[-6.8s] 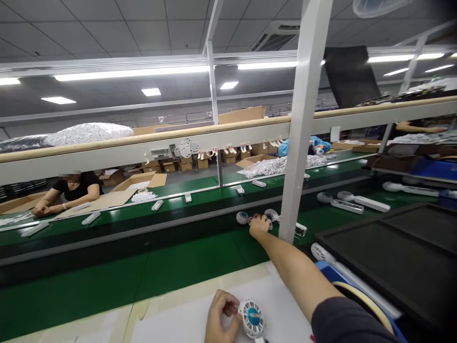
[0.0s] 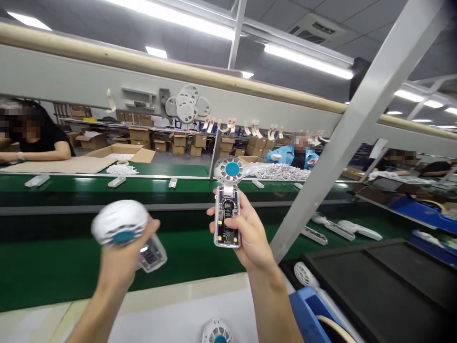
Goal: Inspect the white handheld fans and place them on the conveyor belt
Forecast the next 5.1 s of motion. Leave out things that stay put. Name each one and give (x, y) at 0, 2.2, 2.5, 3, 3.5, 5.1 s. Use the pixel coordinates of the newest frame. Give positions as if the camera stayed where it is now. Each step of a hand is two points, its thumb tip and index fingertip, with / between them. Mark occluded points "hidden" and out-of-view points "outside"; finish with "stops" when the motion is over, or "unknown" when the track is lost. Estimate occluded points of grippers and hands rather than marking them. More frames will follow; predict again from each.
white handheld fan: (131, 236) (74, 265) stops
white handheld fan: (228, 203) hidden (294, 221) (257, 225) (241, 227) hidden
white handheld fan: (311, 233) (154, 239) (177, 243) (147, 232) (134, 225) hidden
white handheld fan: hidden hidden (339, 250) (339, 250) (339, 250) (214, 209)
left hand: (155, 224)/(146, 219) (179, 230)/(169, 200) (180, 235)/(165, 198) (175, 240)/(162, 193) (172, 237)/(166, 198) (171, 217)/(157, 215)
right hand: (225, 220)/(225, 187) (239, 221)/(237, 189) (246, 222)/(244, 184) unknown

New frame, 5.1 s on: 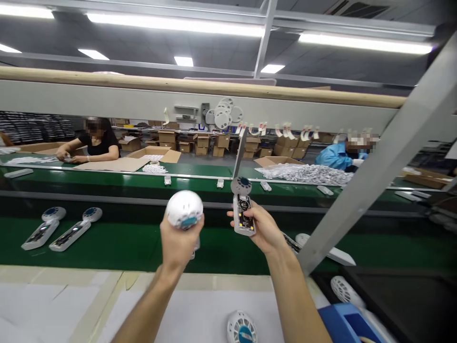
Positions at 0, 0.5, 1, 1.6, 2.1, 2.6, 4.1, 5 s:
white handheld fan: (185, 219) hidden hidden (203, 242) (219, 272) stops
white handheld fan: (243, 206) (276, 201) (302, 204) hidden hidden hidden (261, 202) (227, 232)
white handheld fan: (290, 241) hidden hidden hidden hidden (244, 239) (188, 200) (187, 202)
white handheld fan: (327, 251) (327, 251) (327, 251) (327, 251) (327, 251) (327, 251) (327, 251) (216, 238)
right hand: (243, 213)/(241, 201) (258, 218)/(259, 187) (266, 221)/(266, 185) (283, 223)/(276, 184) (304, 228)/(297, 181) (318, 227)/(305, 180) (258, 207)/(269, 202) (209, 223)/(208, 224)

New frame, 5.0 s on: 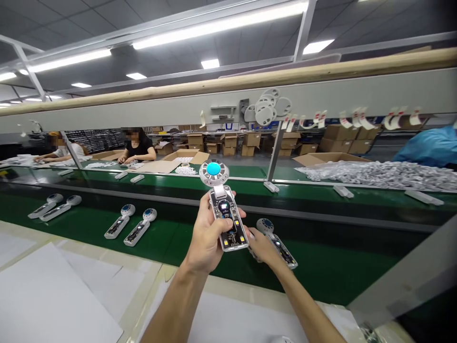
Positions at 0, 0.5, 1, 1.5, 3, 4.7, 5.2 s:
white handheld fan: (224, 208) (231, 208) (182, 232) hidden (153, 223) stops
white handheld fan: (253, 248) (274, 210) (348, 207) (403, 210) hidden (179, 221) (227, 238)
white handheld fan: hidden hidden hidden hidden hidden (356, 239) (337, 238)
left hand: (236, 218)/(227, 193) (239, 221)/(232, 194) (201, 214)/(192, 217) unknown
right hand: (243, 229)/(241, 230) (267, 222)/(266, 199) (292, 224)/(293, 193) (311, 229)/(312, 191) (302, 220)/(301, 189) (309, 233)/(323, 224) (317, 242)/(338, 236)

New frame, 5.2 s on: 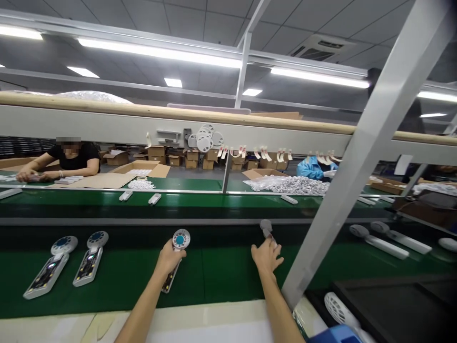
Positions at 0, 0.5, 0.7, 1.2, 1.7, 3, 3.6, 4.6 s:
white handheld fan: (176, 259) (155, 263) (151, 264) outside stops
white handheld fan: (268, 238) (251, 237) (253, 236) (241, 239) (235, 255) (234, 214) (198, 229) (178, 239)
left hand: (182, 253)/(181, 246) (171, 244)/(170, 236) (172, 244)/(171, 236) (171, 245)/(170, 238) (171, 244)/(170, 237) (180, 237)/(183, 229) (194, 228)/(198, 216) (191, 227)/(191, 214)
right hand: (257, 244)/(270, 236) (250, 241)/(258, 236) (246, 240)/(253, 240) (237, 242)/(241, 244) (234, 253)/(238, 254) (232, 220)/(230, 206) (207, 240)/(207, 214) (204, 246)/(202, 217)

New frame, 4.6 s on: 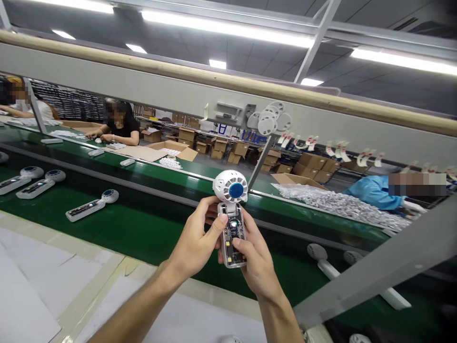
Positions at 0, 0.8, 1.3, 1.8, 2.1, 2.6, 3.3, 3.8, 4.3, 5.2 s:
white handheld fan: (232, 219) (279, 214) (345, 278) (267, 254) (239, 245) (172, 232) stops
white handheld fan: (325, 263) (325, 263) (325, 263) (325, 263) (325, 263) (325, 263) (258, 248) (276, 214) (286, 220) (318, 224)
left hand: (225, 212)/(224, 200) (212, 206)/(208, 193) (210, 204)/(211, 199) (214, 209)/(217, 206) (216, 214)/(221, 213) (215, 216)/(221, 215) (219, 218)/(223, 218) (218, 218)/(222, 219) (218, 218)/(222, 220) (219, 222)/(222, 224)
right hand: (233, 234)/(233, 205) (261, 225)/(272, 201) (317, 243)/(315, 231) unknown

